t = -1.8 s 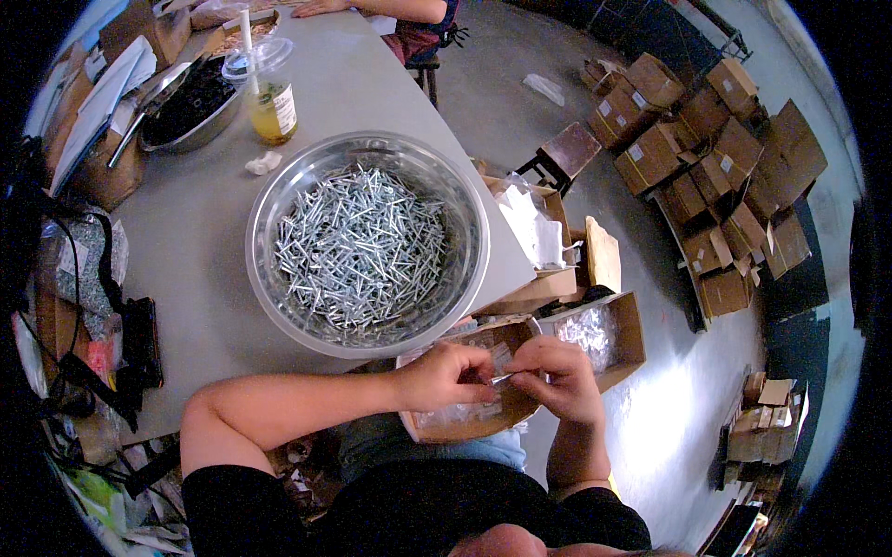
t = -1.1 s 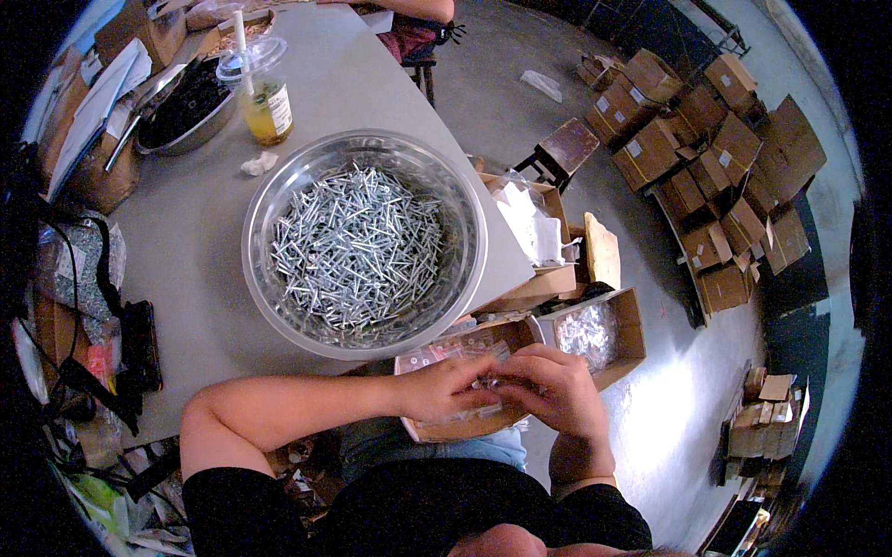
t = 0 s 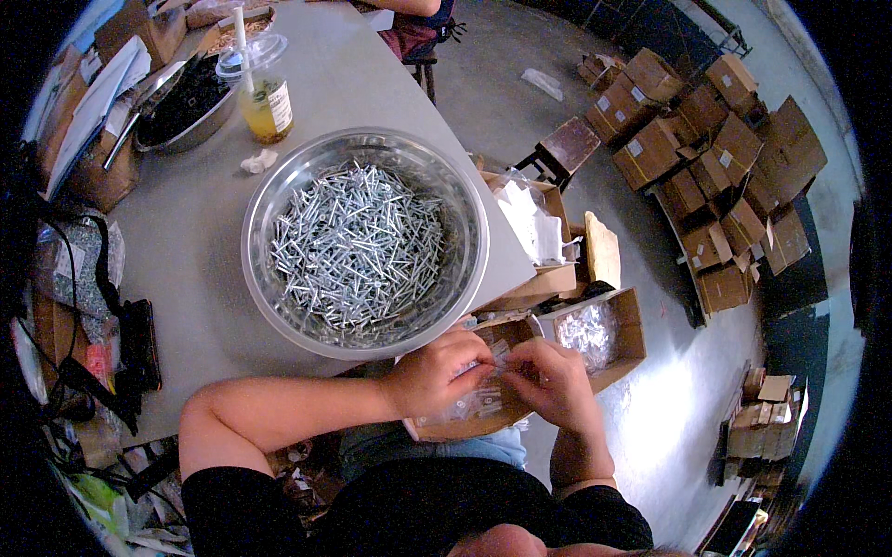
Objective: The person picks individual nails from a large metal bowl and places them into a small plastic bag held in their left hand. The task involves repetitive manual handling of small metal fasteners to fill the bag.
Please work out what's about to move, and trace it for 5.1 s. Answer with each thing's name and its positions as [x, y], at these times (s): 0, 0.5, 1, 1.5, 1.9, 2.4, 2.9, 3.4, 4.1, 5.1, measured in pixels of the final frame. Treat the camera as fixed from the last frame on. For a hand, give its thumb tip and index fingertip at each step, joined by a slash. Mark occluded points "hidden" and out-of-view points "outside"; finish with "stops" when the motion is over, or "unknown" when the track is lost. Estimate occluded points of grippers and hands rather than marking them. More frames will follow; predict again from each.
small clear plastic bag: [498, 362] [570, 346] hidden hidden hidden hidden hidden hidden hidden hidden
small clear plastic bag: hidden hidden [496, 357] [498, 361] [490, 363] [492, 366] [493, 358] [497, 354] [500, 358] [489, 374]
few silver nails: hidden hidden hidden hidden hidden hidden hidden [508, 345] [511, 365] hidden
left hand: [488, 376]/[486, 363] [484, 371]/[483, 360] [485, 376]/[489, 351] [479, 386]/[484, 366] [481, 379]/[480, 367] [493, 382]/[488, 374] [501, 380]/[495, 376] [499, 376]/[498, 368] [498, 391]/[488, 382] [500, 414]/[490, 391]
right hand: [510, 376]/[513, 365] [567, 352]/[572, 343] [490, 386]/[486, 377] [500, 388]/[500, 375] [499, 373]/[504, 354] [396, 296]/[373, 276] [423, 282]/[426, 274] [517, 348]/[526, 345] [518, 372]/[529, 372] [488, 398]/[487, 384]

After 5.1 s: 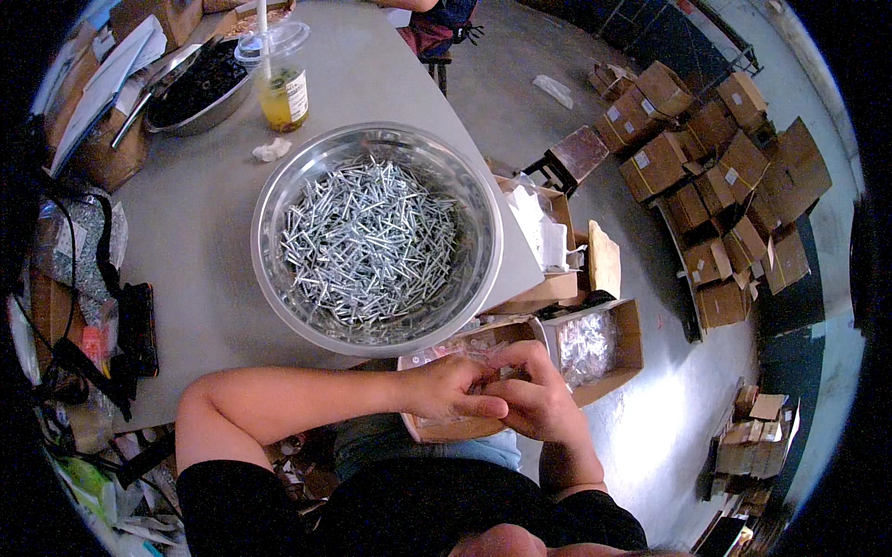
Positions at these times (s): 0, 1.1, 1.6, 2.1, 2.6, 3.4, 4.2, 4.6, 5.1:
small clear plastic bag: hidden hidden [492, 367] [493, 375] [496, 363] [498, 373] [506, 364] [500, 367] [475, 381]
few silver nails: hidden hidden hidden hidden [415, 262] [494, 394] [520, 382] [506, 373] [472, 386]
left hand: [501, 417]/[491, 393] [493, 367]/[491, 353] [483, 381]/[482, 366] [492, 394]/[485, 385] [502, 388]/[498, 378] [498, 372]/[487, 378] [500, 384]/[490, 380] [500, 399]/[488, 378] [491, 410]/[489, 375]
right hand: [491, 400]/[491, 386] [527, 367]/[525, 356] [488, 377]/[499, 359] [438, 286]/[434, 269] [420, 272]/[420, 263] [503, 395]/[508, 389] [527, 387]/[534, 379] [519, 377]/[524, 365] [490, 399]/[487, 388]

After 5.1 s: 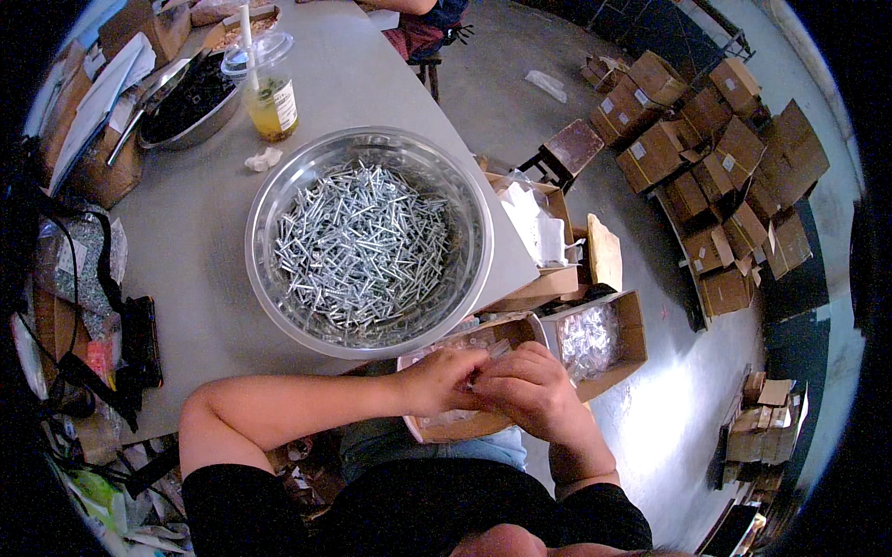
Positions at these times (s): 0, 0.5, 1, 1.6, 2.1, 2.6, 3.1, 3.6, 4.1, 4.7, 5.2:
small clear plastic bag: [474, 380] [495, 376] [504, 358] [492, 376] hidden hidden hidden hidden hidden hidden hidden
small clear plastic bag: hidden hidden hidden hidden hidden [483, 366] [493, 364] [499, 389] [495, 377] [500, 364] [495, 369]
few silver nails: hidden hidden hidden hidden hidden hidden hidden hidden [399, 272] [406, 279] [420, 294]
left hand: [492, 409]/[489, 374] [502, 416]/[501, 382] [487, 388]/[488, 363] [484, 376]/[484, 369] [484, 373]/[486, 357] [477, 373]/[480, 359] [494, 370]/[493, 356] [499, 375]/[491, 369] [503, 381]/[497, 373] [500, 385]/[495, 379] [503, 390]/[496, 376]
right hand: [489, 398]/[485, 388] [489, 406]/[488, 388] [514, 370]/[520, 365] [499, 381]/[501, 373] [496, 382]/[484, 371] [492, 379]/[490, 365] [502, 357]/[509, 343] [399, 296]/[389, 275] [396, 277]/[393, 270] [424, 281]/[410, 275] [402, 302]/[391, 298]

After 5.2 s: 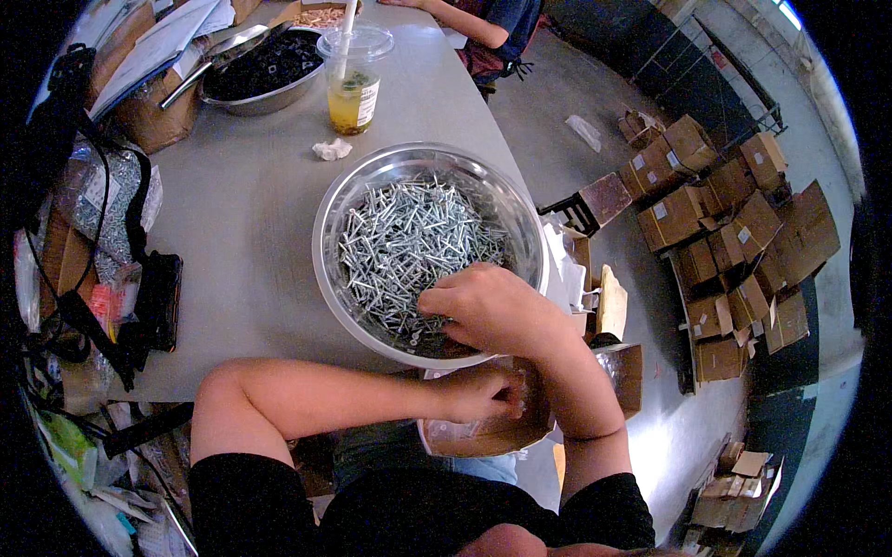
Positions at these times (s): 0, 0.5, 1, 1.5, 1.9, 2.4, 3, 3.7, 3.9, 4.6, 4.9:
few silver nails: [473, 313] [488, 331] [504, 350] hidden hidden hidden hidden hidden hidden hidden hidden
left hand: [518, 415]/[512, 402] [525, 423]/[504, 404] [526, 410]/[518, 386] [526, 434]/[533, 403] [527, 389]/[530, 358] [514, 393]/[509, 387] [516, 391]/[511, 383] [507, 398]/[510, 390] [512, 396]/[511, 390] [520, 402]/[520, 394] [517, 415]/[510, 407]
right hand: [451, 318]/[441, 312] [446, 320]/[443, 312] [517, 360]/[513, 347] [517, 410]/[518, 394] [535, 389]/[544, 382] [524, 395]/[529, 386] [530, 395]/[531, 385] [521, 394]/[531, 383] [539, 361]/[543, 350] [441, 312]/[429, 298] [454, 311]/[446, 302]

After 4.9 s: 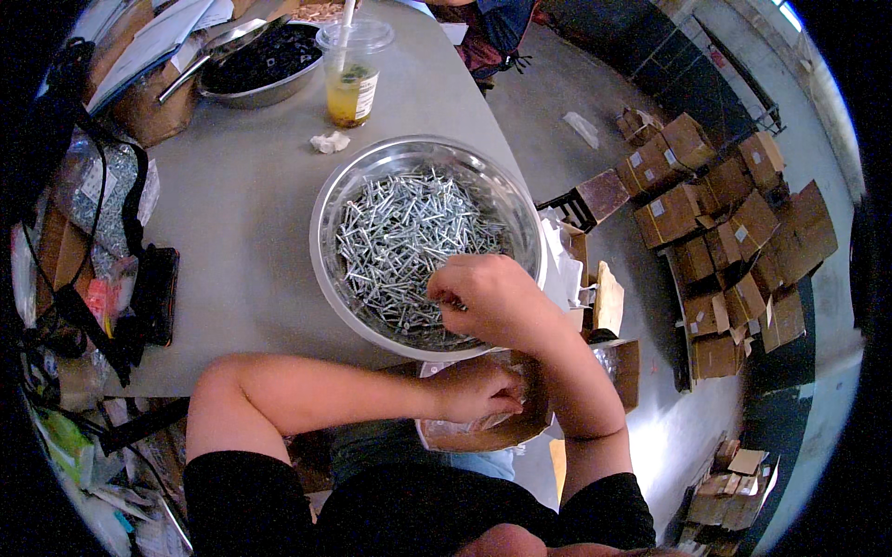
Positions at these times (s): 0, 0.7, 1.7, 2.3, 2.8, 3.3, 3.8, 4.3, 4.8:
few silver nails: [453, 302] [473, 308] hidden hidden hidden hidden hidden hidden hidden
left hand: [514, 409]/[508, 401] [519, 404]/[512, 395] [504, 445]/[498, 411] [513, 387]/[509, 381] [509, 382]/[514, 362] [509, 387]/[515, 370] [504, 393]/[505, 387] [512, 399]/[519, 386] [509, 404]/[507, 397]
right hand: [451, 304]/[443, 294] [473, 318]/[474, 304] [503, 417]/[506, 403] [519, 391]/[524, 382] [561, 392]/[565, 384] [465, 403]/[468, 402] [549, 362]/[551, 351] [455, 283]/[460, 260] [471, 279]/[462, 245]

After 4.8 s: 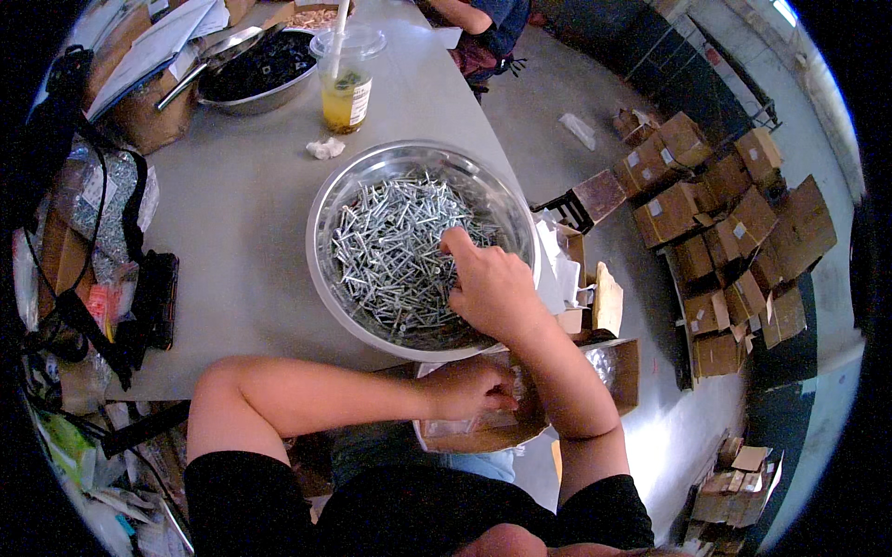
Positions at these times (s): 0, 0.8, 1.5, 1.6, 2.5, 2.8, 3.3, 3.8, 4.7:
few silver nails: hidden [523, 376] [505, 395] [503, 394] hidden hidden hidden hidden hidden
left hand: [507, 404]/[505, 398] [518, 411]/[505, 395] [503, 408]/[503, 390] [503, 407]/[505, 388] [495, 386]/[511, 368] [509, 392]/[517, 379] [508, 386]/[504, 378] [513, 381]/[507, 379] [507, 386]/[508, 373]
right hand: [466, 281]/[456, 247] [524, 380]/[523, 368] [521, 397]/[523, 385] [519, 399]/[520, 385] [516, 399]/[531, 388] [511, 398]/[524, 386] [516, 395]/[527, 389] [514, 413]/[530, 396] [501, 385]/[512, 366]

